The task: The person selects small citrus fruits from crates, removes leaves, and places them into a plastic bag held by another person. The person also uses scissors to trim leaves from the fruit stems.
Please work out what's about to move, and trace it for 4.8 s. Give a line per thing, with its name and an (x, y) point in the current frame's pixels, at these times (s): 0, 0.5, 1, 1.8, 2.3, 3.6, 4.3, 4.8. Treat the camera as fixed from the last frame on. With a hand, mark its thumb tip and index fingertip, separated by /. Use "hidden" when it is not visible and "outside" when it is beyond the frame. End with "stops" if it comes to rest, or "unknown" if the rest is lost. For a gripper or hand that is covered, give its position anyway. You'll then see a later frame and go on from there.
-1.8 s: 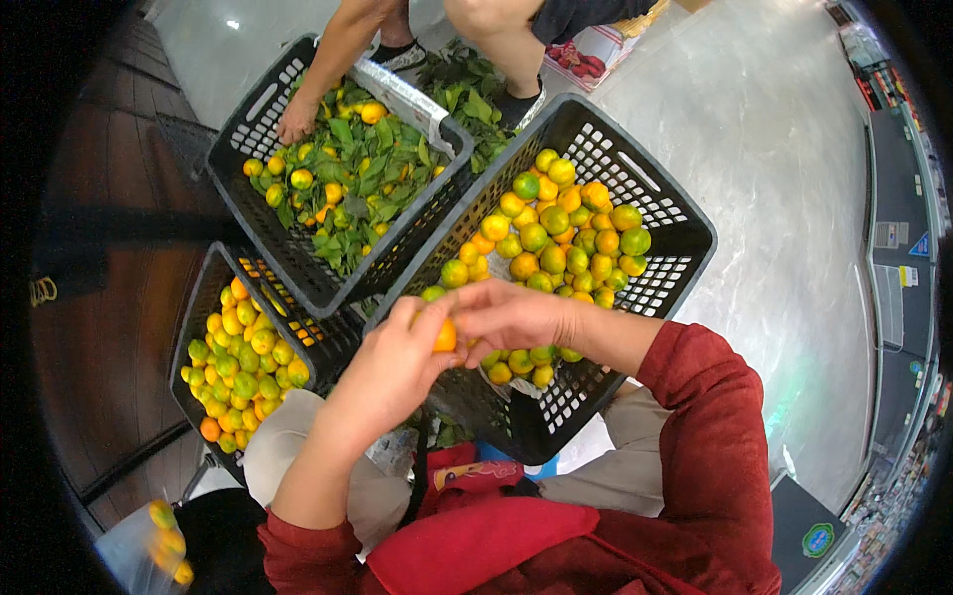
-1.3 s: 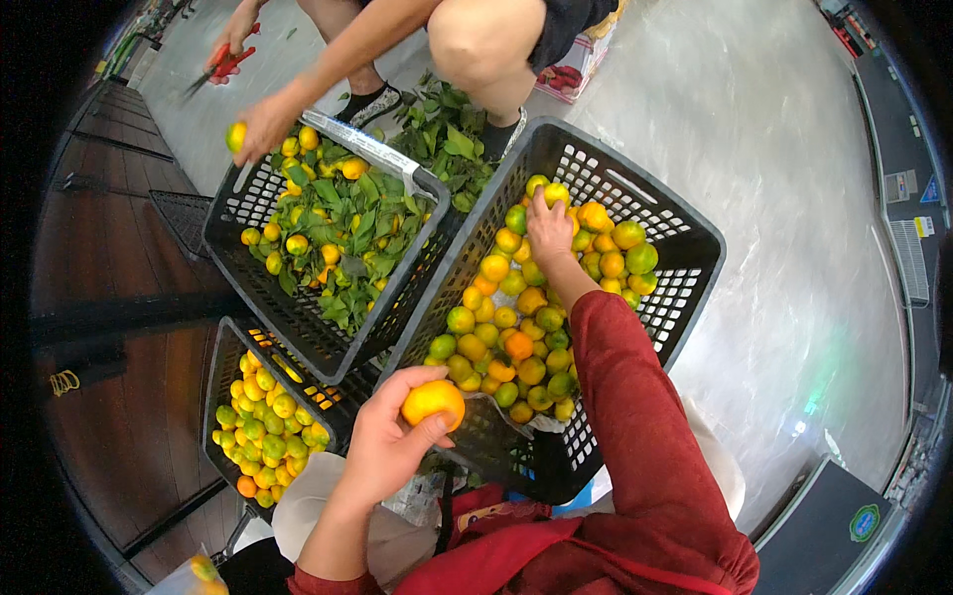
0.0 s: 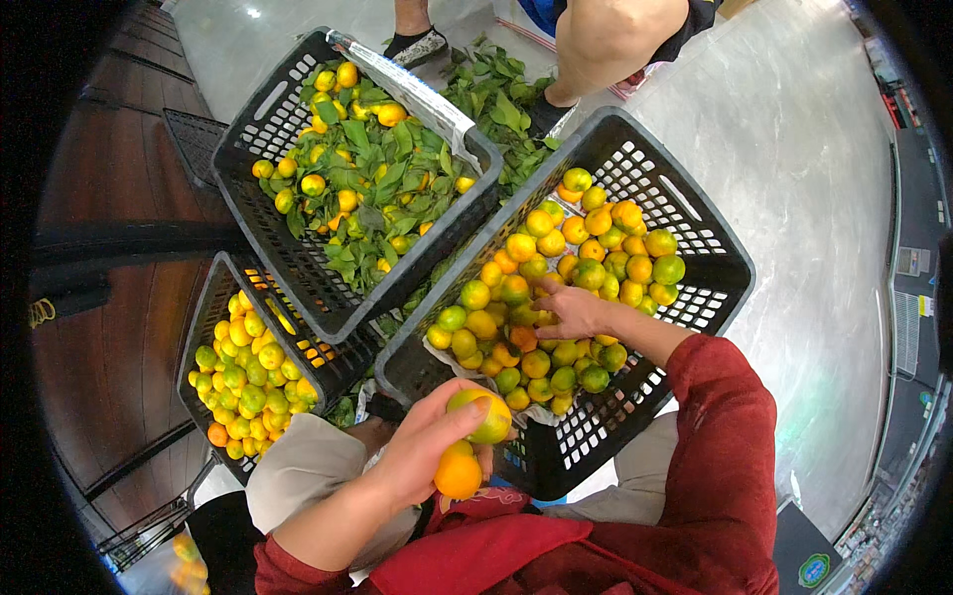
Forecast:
orange tangerine with green stem: (457, 473) (452, 465) (458, 471) (464, 490) (468, 495) (472, 493) stops
blemished yellow-green tangerine: (481, 416) (478, 411) (488, 430) (502, 461) (506, 462) (507, 458) (511, 460) (512, 452)
large yellow-orange tangerine: hidden hidden (573, 247) (510, 410) (513, 412) (512, 406) (514, 410) (513, 400)
left hand: (479, 400)/(494, 405) (458, 382)/(491, 400) (475, 396)/(506, 407) (487, 401)/(518, 402) (491, 407)/(520, 403) (487, 399)/(514, 393) (488, 403)/(515, 399) (485, 393)/(518, 391)
right hand: (540, 326)/(537, 308) (567, 228)/(573, 222) (585, 269)/(591, 247) (585, 243)/(604, 228) (588, 312)/(584, 298) (634, 253)/(650, 230) (509, 370)/(513, 354) (608, 278)/(609, 276)

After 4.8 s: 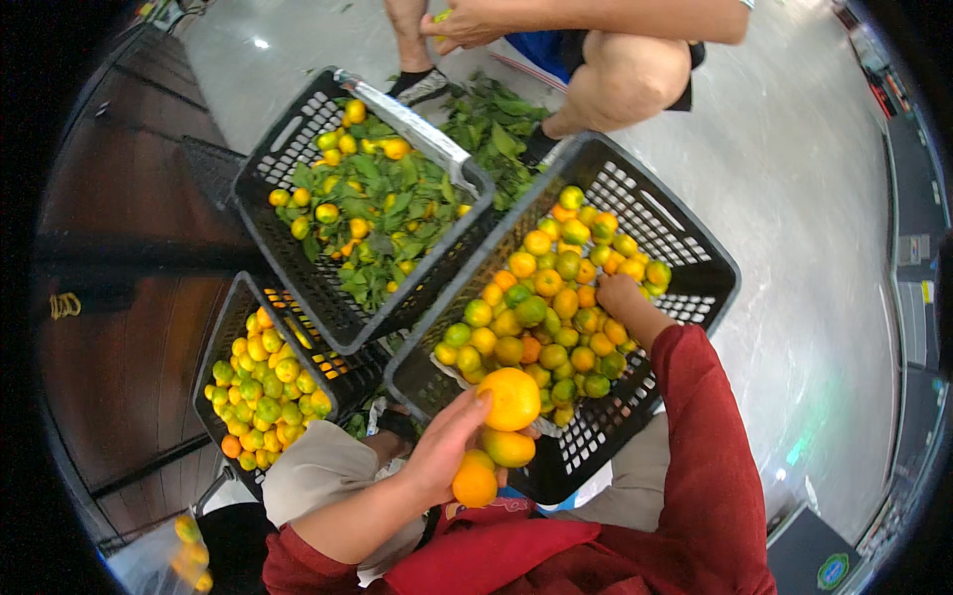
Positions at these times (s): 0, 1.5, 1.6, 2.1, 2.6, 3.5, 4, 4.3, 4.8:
orange tangerine with green stem: (474, 480) (405, 523) (381, 533) (300, 464) (293, 473) (284, 475) (280, 483) (286, 477) (292, 479)
blemished yellow-green tangerine: (508, 446) (455, 501) (425, 504) (310, 396) (303, 404) (291, 402) (284, 415) (293, 405) (300, 410)
large yellow-orange tangerine: (508, 399) (427, 439) (381, 442) (248, 348) (242, 357) (229, 371) (225, 384) (230, 373) (237, 369)
yellow tangerine: hidden (494, 454) (451, 459) (312, 335) (306, 343) (279, 353) (271, 370) (281, 357) (283, 358)
small yellow tangerine: hidden hidden hidden hidden hidden hidden (570, 347) (586, 325) hidden
left hand: (482, 391)/(513, 392) (362, 418)/(480, 425) (316, 419)/(435, 436) (227, 367)/(284, 320) (227, 375)/(278, 321) (208, 365)/(236, 346) (200, 371)/(229, 357) (207, 367)/(235, 348) (207, 384)/(266, 337)
right hand: (605, 295)/(607, 294) (524, 464)/(506, 410) (565, 371)/(552, 303) (622, 365)/(617, 358) (593, 338)/(584, 332) (553, 373)/(548, 370) (580, 349)/(560, 337) (598, 326)/(575, 306) (493, 368)/(487, 362)

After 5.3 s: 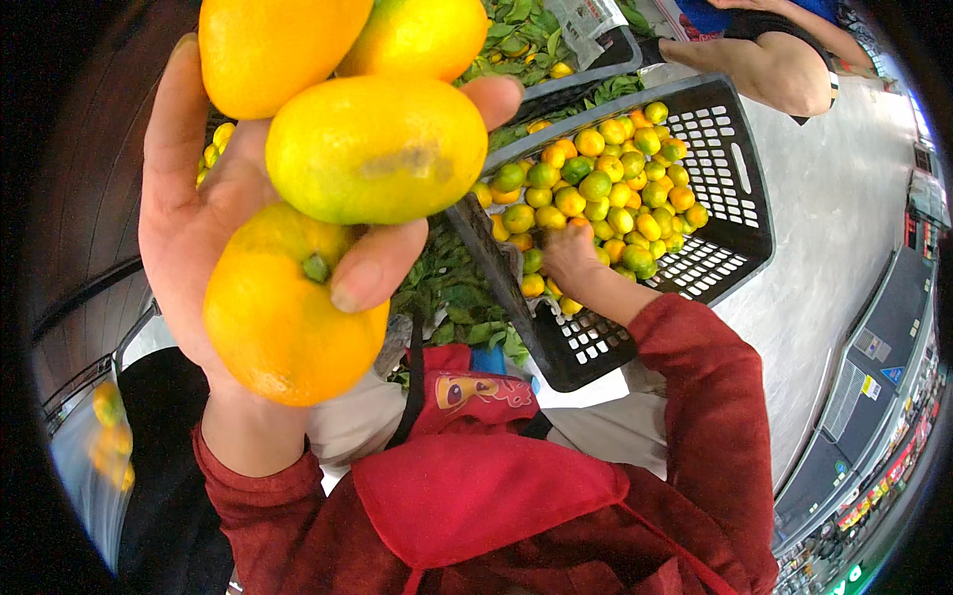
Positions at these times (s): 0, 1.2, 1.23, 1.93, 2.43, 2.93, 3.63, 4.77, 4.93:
orange tangerine with green stem: (295, 305) (308, 307) (307, 310) (289, 288) (280, 295) (276, 310) (283, 306) (326, 247) (340, 222)
blemished yellow-green tangerine: (377, 150) (399, 156) (396, 161) (370, 137) (347, 147) (347, 174) (350, 174) (394, 102) (405, 84)
large yellow-orange tangerine: (283, 39) (306, 36) (304, 41) (279, 18) (252, 37) (259, 48) (264, 49) (276, 25) (271, 36)
yellow tangerine: (418, 34) (435, 36) (431, 38) (399, 21) (374, 31) (388, 48) (395, 50) outside outside
orange tangerine: hidden hidden hidden hidden hidden hidden (533, 217) (645, 111) (744, 86)
left hand: (194, 65)/outside (207, 55)/outside (206, 59)/(401, 1) (194, 52)/outside (177, 72)/outside (196, 75)/(348, 22) (185, 87)/(359, 2) (211, 55)/outside (201, 81)/outside
right hand: (556, 266)/(554, 254) (600, 264)/(595, 254) (589, 257)/(586, 250) (572, 219)/(538, 174) (565, 233)/(564, 208) (563, 269)/(563, 259) (536, 228)/(528, 197) (679, 183)/(708, 25) unknown

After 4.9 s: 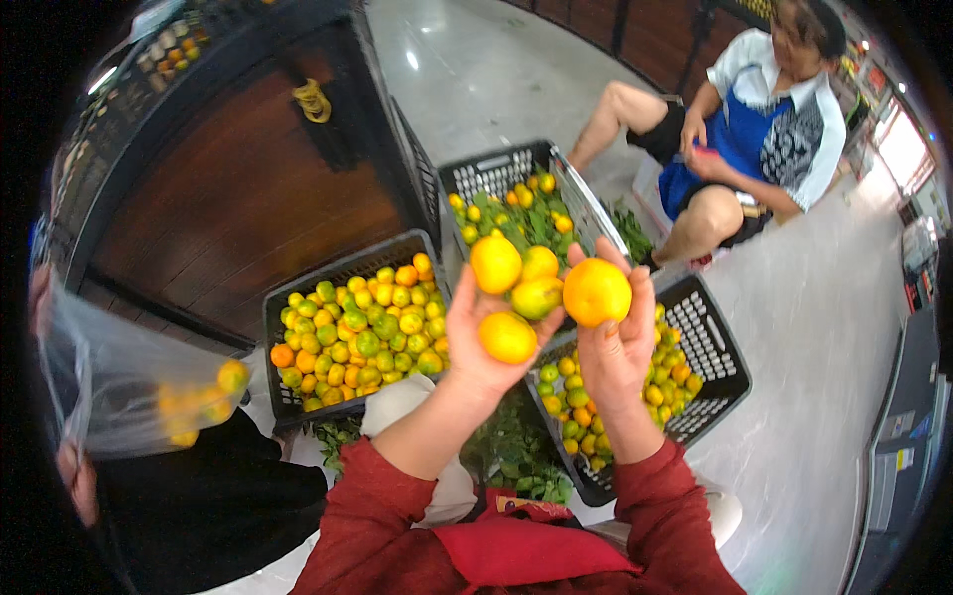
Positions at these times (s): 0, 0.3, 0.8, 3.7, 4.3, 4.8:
orange tangerine with green stem: (506, 338) (455, 386) (91, 422) hidden hidden hidden
blemished yellow-green tangerine: (536, 296) (443, 341) hidden hidden hidden hidden
large yellow-orange tangerine: (494, 265) (407, 310) (63, 424) hidden hidden hidden
yellow tangerine: (538, 265) (436, 297) hidden hidden hidden hidden
orange tangerine: (596, 293) (437, 388) hidden hidden hidden hidden
deep orange tangerine: hidden hidden hidden (296, 333) (459, 359) (485, 360)
left hand: (459, 266)/(515, 249) (368, 319)/(417, 283) unknown
right hand: (603, 324)/(631, 247) (418, 414)/(441, 373) unknown

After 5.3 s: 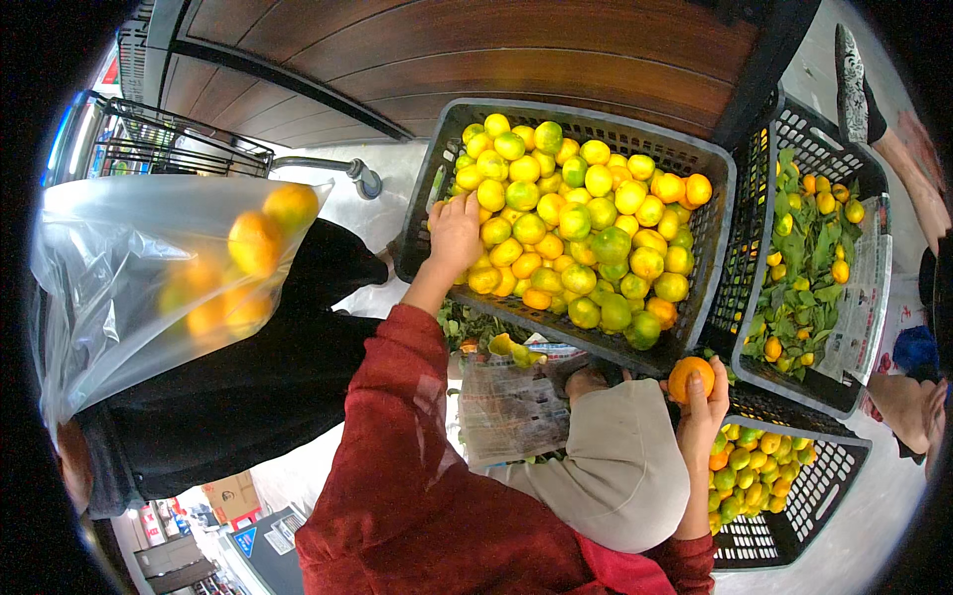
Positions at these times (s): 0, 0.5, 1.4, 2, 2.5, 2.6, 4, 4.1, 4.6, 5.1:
deep orange tangerine: (691, 381) (684, 378) (674, 380) (672, 382) (677, 382) (678, 383) (682, 383) (680, 382) (661, 340) (654, 310)
small yellow tangerine: hidden hidden hidden hidden hidden hidden hidden hidden (584, 248) (651, 355)
left hand: (473, 224)/(473, 194) (439, 208)/(478, 193) (689, 215)/(703, 184) (683, 247)/(684, 233) (669, 224)/(661, 213) (649, 196)/(642, 184) (527, 185)/(515, 170) (522, 184)/(509, 174) (568, 257)/(577, 223) (633, 345)/(643, 307)
right hand: (697, 375)/(705, 357) (694, 371)/(696, 351) (678, 372)/(683, 357) (673, 375)/(684, 358) (679, 375)/(686, 360) (680, 375)/(686, 360) (689, 372)/(694, 357) (687, 373)/(692, 357) (686, 343)/(681, 313) (665, 315)/(669, 293)

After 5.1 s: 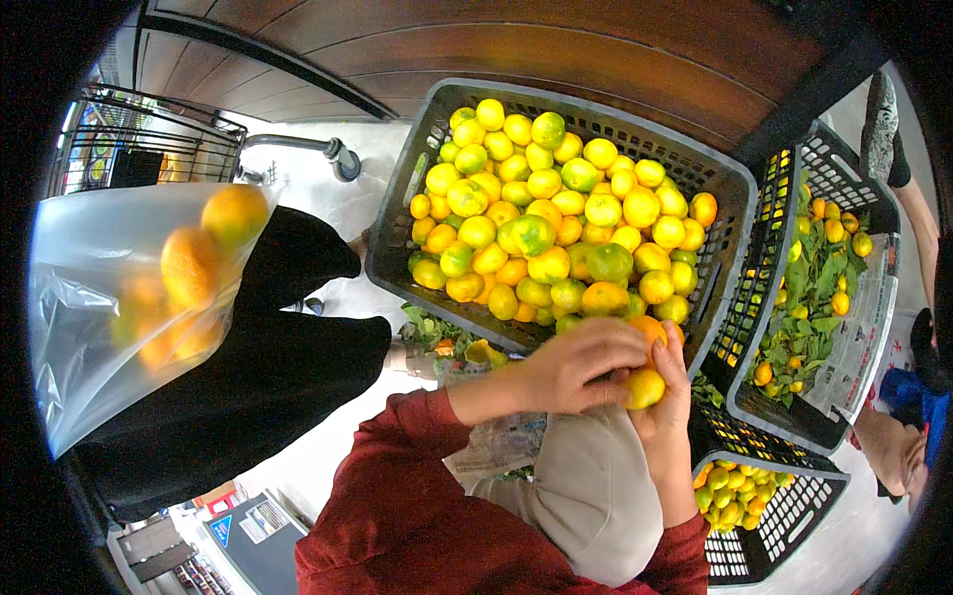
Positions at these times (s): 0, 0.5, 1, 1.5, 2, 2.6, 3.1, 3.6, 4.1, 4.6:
deep orange tangerine: (648, 336) (658, 359) (655, 360) (652, 352) (637, 340) (661, 355) stops
small yellow tangerine: (642, 388) (660, 409) (656, 410) (658, 401) (646, 386) (655, 403) (656, 403) (655, 400) (653, 402) (660, 406)
large orange-green tangerine: hidden hidden hidden (495, 203) (603, 308) (581, 338) stops
left hand: (624, 378)/(639, 340) (599, 263)/(579, 231) (490, 203)/(489, 191) (479, 201)/(501, 185) (596, 331)/(597, 280) (550, 278)/(550, 247) (579, 223)/(588, 208) (584, 232)/(588, 227) (583, 236)/(592, 217) (546, 201)/(588, 185)
right hand: (661, 346)/(665, 317) (683, 368)/(679, 328) (675, 369)/(673, 328) (683, 360)/(674, 322) (663, 357)/(659, 317) (674, 375)/(686, 329) (673, 375)/(685, 328) (669, 374)/(682, 326) (667, 377)/(678, 327) (687, 379)/(683, 327)

